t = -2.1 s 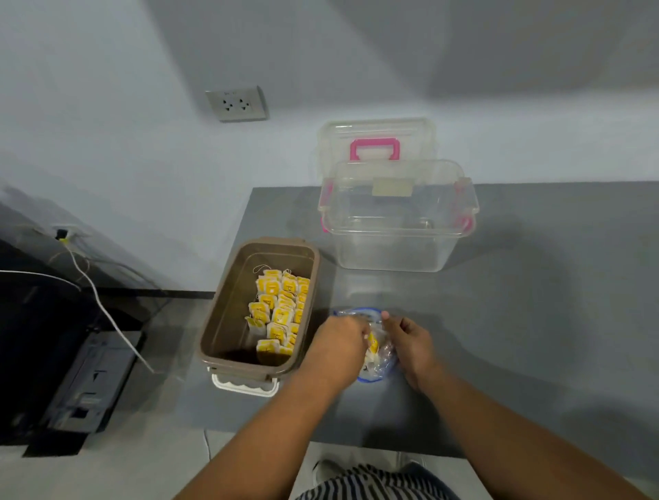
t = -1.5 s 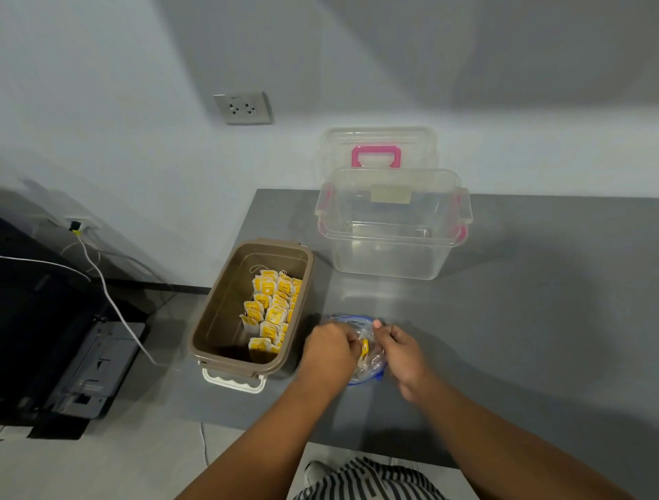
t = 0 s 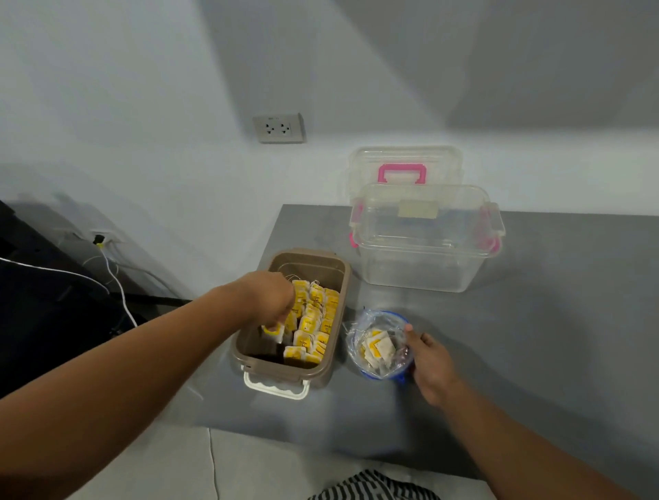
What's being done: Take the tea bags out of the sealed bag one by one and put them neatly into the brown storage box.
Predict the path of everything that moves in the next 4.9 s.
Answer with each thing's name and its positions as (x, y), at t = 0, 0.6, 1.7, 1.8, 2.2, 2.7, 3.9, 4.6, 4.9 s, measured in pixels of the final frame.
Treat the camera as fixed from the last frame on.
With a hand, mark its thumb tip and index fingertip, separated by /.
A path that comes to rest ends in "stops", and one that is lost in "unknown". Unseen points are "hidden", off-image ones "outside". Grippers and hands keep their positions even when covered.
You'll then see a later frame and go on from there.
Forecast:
clear zip bag with blue seal: (379, 345) (381, 344) (378, 344) (379, 345) (398, 351) (396, 344) (399, 340) (379, 334) (379, 335)
yellow-tagged tea bag: hidden hidden hidden hidden hidden hidden (401, 333) (306, 292) (274, 333)
left hand: (270, 320)/(274, 319) (284, 314)/(280, 317) (353, 289)/(344, 289) (379, 294)/(376, 295) (391, 338)/(391, 330) (396, 347)/(391, 348) (404, 314)/(393, 318) (306, 281)/(304, 281) (279, 324)/(282, 321)
right hand: (403, 328)/(398, 341) (407, 330)/(401, 347) (398, 329)/(398, 349) (397, 331)/(395, 348) (403, 334)/(400, 345) (404, 331)/(398, 338) (406, 315)/(393, 322) (405, 309)/(394, 324) (405, 309)/(395, 322)

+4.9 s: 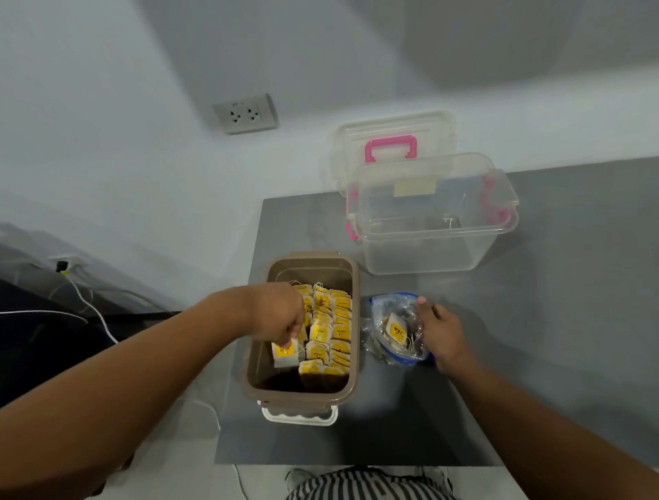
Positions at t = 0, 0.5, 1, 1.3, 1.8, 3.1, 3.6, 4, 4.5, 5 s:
clear zip bag with blue seal: (395, 330) (396, 329) (395, 330) (397, 329) (414, 334) (426, 337) (415, 336) (407, 336) stops
yellow-tagged tea bag: hidden hidden hidden hidden hidden (425, 331) (423, 318) (417, 293) (300, 344) hidden
left hand: (290, 343)/(293, 339) (292, 345)/(293, 338) (294, 347)/(292, 337) (313, 317)/(303, 319) (413, 314)/(415, 310) (423, 327)/(421, 321) (412, 318)/(416, 314) (404, 294)/(404, 293) (299, 332)/(298, 332) (291, 342)/(284, 344)
right hand: (419, 298)/(411, 313) (420, 299)/(410, 313) (421, 298)/(410, 311) (420, 301)/(409, 312) (423, 302)/(417, 322) (433, 305)/(435, 324) (426, 303)/(417, 316) (426, 302)/(422, 321) stops

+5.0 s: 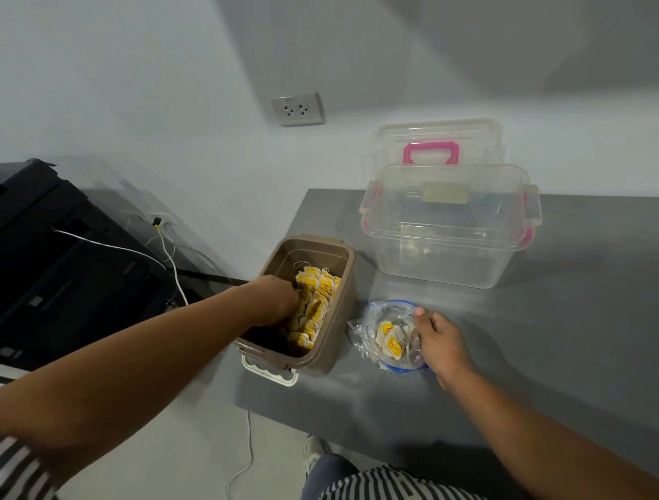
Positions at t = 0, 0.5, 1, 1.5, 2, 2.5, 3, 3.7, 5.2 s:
clear zip bag with blue seal: (391, 336) (390, 337) (391, 338) (390, 338) (390, 338) (391, 339) (405, 344) (406, 343) (380, 330)
yellow-tagged tea bag: hidden hidden hidden hidden hidden hidden hidden (401, 346) (268, 334)
left hand: (283, 311)/(278, 312) (291, 308)/(288, 306) (291, 307)/(286, 307) (288, 308)/(283, 305) (287, 310)/(281, 308) (347, 275)/(340, 275) (398, 344)/(385, 335) (396, 339)/(392, 343) (270, 330)/(281, 330)
right hand: (419, 309)/(411, 327) (417, 309)/(413, 330) (417, 311)/(414, 333) (417, 312)/(415, 336) (417, 311)/(413, 335) (416, 312)/(414, 335) (415, 314)/(416, 336) (416, 313)/(415, 330) (405, 298)/(404, 330)

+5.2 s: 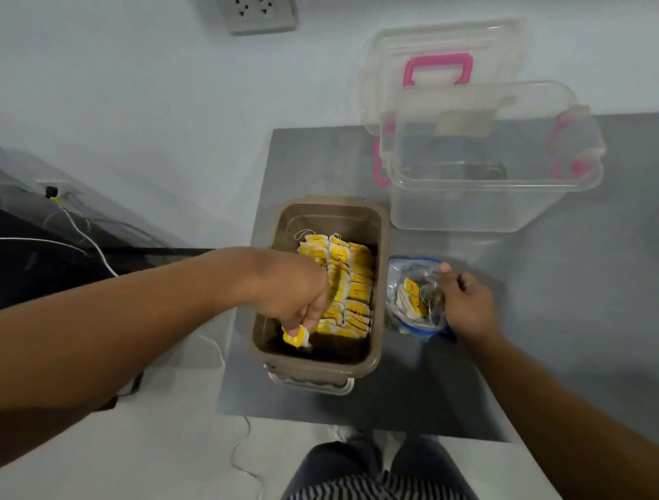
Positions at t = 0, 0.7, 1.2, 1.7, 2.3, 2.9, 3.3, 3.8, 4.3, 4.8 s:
clear zip bag with blue seal: (415, 297) (415, 297) (414, 296) (414, 297) (414, 297) (414, 297) (413, 297) (430, 307) (449, 308) (448, 299)
yellow-tagged tea bag: (297, 336) (293, 328) (296, 327) (303, 326) (299, 321) (297, 321) stops
left hand: (296, 330)/(309, 327) (293, 320)/(300, 312) (296, 331)/(299, 302) (301, 326)/(305, 305) (292, 313)/(297, 299) (298, 313)/(304, 295) (306, 310)/(297, 291) (449, 288)/(445, 285) (433, 321)/(434, 314) (490, 320)/(458, 331)
right hand: (443, 259)/(440, 293) (441, 262)/(439, 291) (443, 264)/(442, 291) (442, 265)/(441, 291) (441, 263)/(440, 291) (441, 266)/(441, 293) (441, 264)/(438, 291) (436, 291)/(449, 296) (454, 305)/(459, 301) (464, 304)/(445, 298)

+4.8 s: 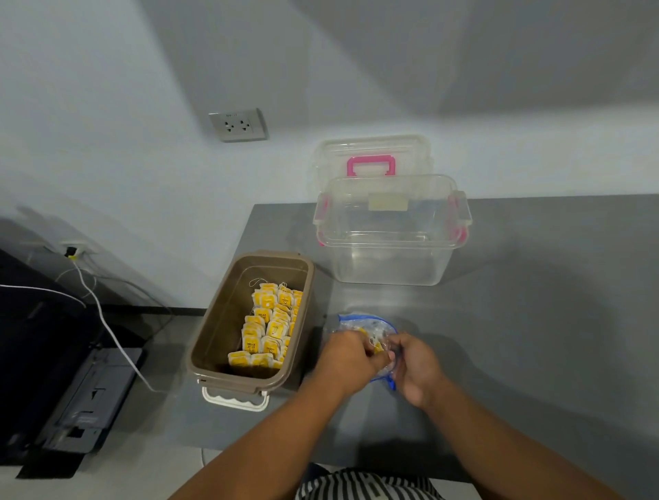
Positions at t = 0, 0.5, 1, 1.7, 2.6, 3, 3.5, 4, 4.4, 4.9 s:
clear zip bag with blue seal: (373, 340) (376, 347) (375, 350) (347, 333) (351, 332) (351, 332) (352, 337) (373, 347) stops
yellow-tagged tea bag: (377, 347) (369, 343) (372, 342) (275, 295) (253, 360) (253, 363) hidden hidden hidden hidden
yellow-tagged tea bag: hidden hidden hidden (345, 331) (345, 331) (345, 331) (345, 331) (364, 342) (366, 345) (364, 338)
left hand: (394, 353)/(372, 365) (364, 338)/(366, 330) (360, 329)/(371, 322) (265, 290)/(265, 286) (258, 350)/(260, 356) (259, 357)/(260, 356) (329, 300)/(331, 299) (365, 350)/(362, 336) (366, 350)/(363, 348) (372, 348)/(360, 344)
right hand: (383, 343)/(372, 340) (387, 342)/(371, 339) (384, 343)/(370, 339) (372, 329)/(364, 326) (371, 325)/(365, 327) (372, 325)/(369, 326) (367, 331)/(369, 333) (382, 336)/(384, 340) stops

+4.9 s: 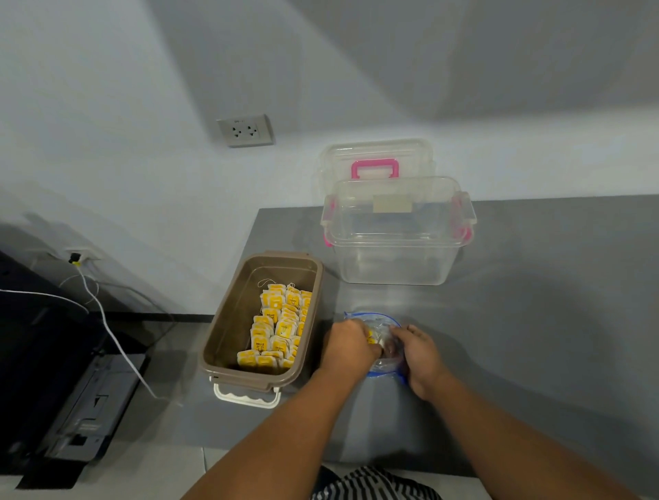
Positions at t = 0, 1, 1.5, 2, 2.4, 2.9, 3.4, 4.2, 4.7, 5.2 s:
clear zip bag with blue seal: (382, 345) (379, 346) (371, 346) (353, 321) (358, 322) (360, 323) (360, 332) (383, 352) stops
yellow-tagged tea bag: (373, 337) (373, 333) (377, 308) (282, 282) (260, 335) (253, 345) (259, 339) stops
left hand: (381, 346)/(369, 342) (362, 311)/(370, 316) (367, 306)/(367, 302) (278, 276)/(281, 267) (267, 325)/(278, 319) (256, 339)/(271, 337) (265, 314)/(272, 312) (375, 366)/(374, 350) (371, 342)/(374, 346) (379, 360)/(384, 342)
right hand: (388, 333)/(394, 339) (387, 332)/(391, 335) (390, 332)/(391, 337) (377, 317)/(376, 321) (377, 314)/(374, 319) (379, 312)/(376, 317) (379, 325)/(381, 330) (387, 335)/(388, 345) (390, 334)/(392, 345) (394, 337)/(386, 339)

